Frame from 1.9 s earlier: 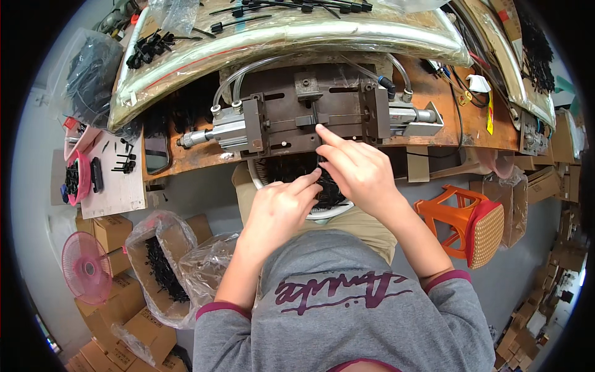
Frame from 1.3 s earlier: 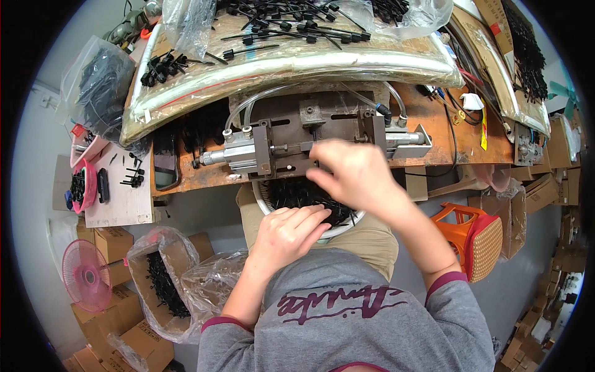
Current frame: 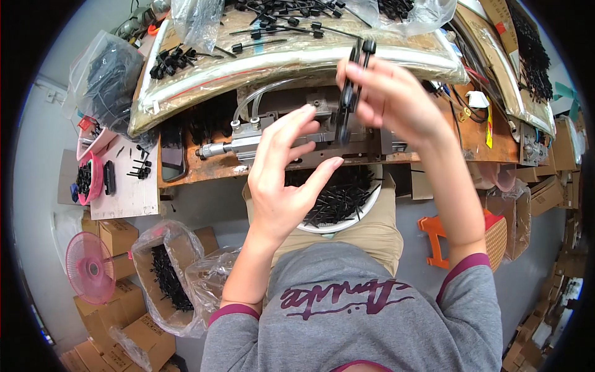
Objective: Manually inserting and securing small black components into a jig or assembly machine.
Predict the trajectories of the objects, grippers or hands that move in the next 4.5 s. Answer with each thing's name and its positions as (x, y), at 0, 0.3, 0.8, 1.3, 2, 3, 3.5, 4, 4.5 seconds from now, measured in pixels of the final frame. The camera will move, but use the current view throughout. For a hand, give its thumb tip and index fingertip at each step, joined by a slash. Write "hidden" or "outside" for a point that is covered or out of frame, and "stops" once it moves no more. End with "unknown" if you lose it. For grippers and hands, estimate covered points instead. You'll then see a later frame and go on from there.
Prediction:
bunch of black plastic stems: (351, 88) (351, 144) (373, 156) (370, 159) (370, 169) (372, 168) (374, 169) (370, 179) (367, 183)
black plastic stem with cap: hidden (335, 163) (320, 131) (321, 135) hidden hidden hidden hidden hidden
black plastic stem with cap: hidden hidden hidden hidden (356, 179) (321, 140) (322, 133) (325, 145) hidden
left hand: (324, 156)/(317, 115) (330, 178)/(330, 150) (325, 176)/(325, 161) (328, 178)/(331, 161) (345, 224)/(348, 203) (323, 185)/(323, 171) (325, 173)/(325, 161) (353, 226)/(356, 198) (346, 237)/(351, 218)
right hand: (350, 62)/(337, 75) (350, 125)/(337, 135) (370, 145)/(361, 151) (362, 155)/(355, 159) (367, 149)/(352, 155) (367, 156)/(355, 155) (379, 150)/(359, 162) (383, 149)/(360, 164) (366, 169)/(349, 177)

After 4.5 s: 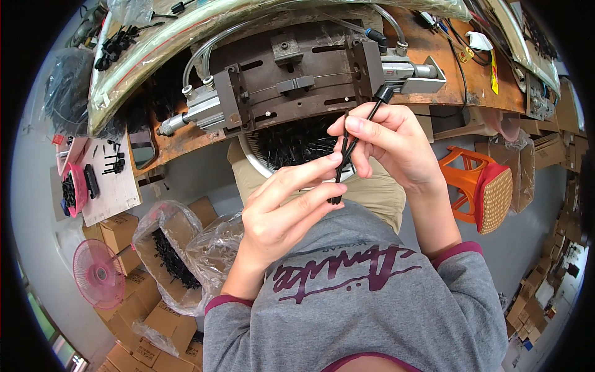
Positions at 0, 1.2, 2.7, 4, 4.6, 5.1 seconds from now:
bunch of black plastic stems: (358, 135) (372, 104) hidden hidden hidden hidden
black plastic stem with cap: (340, 166) (295, 82) hidden hidden hidden hidden
black plastic stem with cap: hidden hidden (351, 157) (319, 167) (222, 188) (111, 116)
left hand: (338, 203)/(340, 181) (308, 132)/(303, 119) (345, 203)/(342, 177) (322, 204)/(314, 185) (250, 206)/(218, 205) (134, 131)/(110, 129)
right hand: (354, 117)/(333, 129) (359, 122)/(347, 102) (374, 109)/(348, 114) (334, 99)/(322, 100) unknown

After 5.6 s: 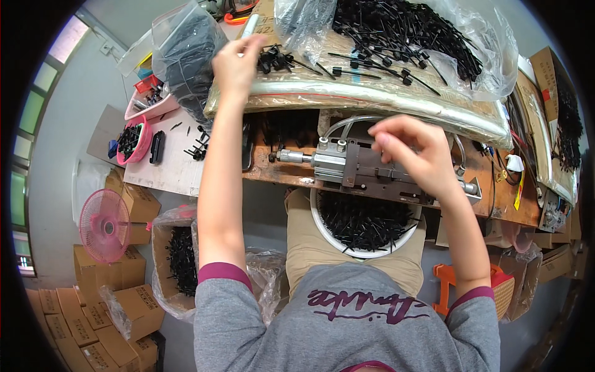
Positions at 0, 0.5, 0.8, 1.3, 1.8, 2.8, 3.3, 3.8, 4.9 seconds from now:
black plastic stem with cap: (353, 73) (353, 73) (353, 73) (353, 73) (406, 67) (404, 153) (385, 166) (387, 164) hidden
black plastic stem with cap: (419, 82) (419, 82) (419, 82) (419, 82) (419, 82) (419, 82) (419, 82) (406, 73) (392, 170)
left hand: (263, 44)/(255, 38) (233, 32)/(233, 27) outside (383, 47)/(391, 39) (387, 61)/(389, 54) (397, 186)/(405, 172) (379, 207)/(385, 195) (380, 204)/(385, 194) (339, 72)/(341, 62)
right hand: (384, 138)/(376, 135) (432, 204)/(426, 198) (416, 218)/(412, 212) (403, 233)/(401, 225) (437, 282)/(439, 276) outside (425, 119)/(429, 114) (415, 74)/(416, 68) (385, 209)/(386, 198)

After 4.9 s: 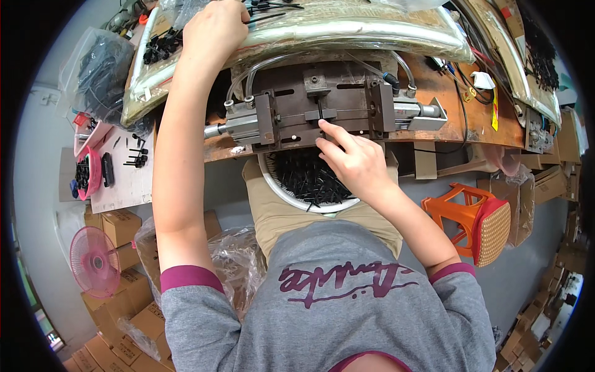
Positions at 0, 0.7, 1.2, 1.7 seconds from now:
black plastic stem with cap: (261, 19) (279, 71) (317, 109) (322, 107)
bunch of black plastic stems: hidden outside (271, 2) outside
left hand: (236, 28)/(236, 17) (285, 114)/(284, 84) (324, 160)/(322, 143) (328, 152)/(328, 139)
right hand: (330, 156)/(327, 144) (280, 38)/(282, 7) (270, 12)/outside outside

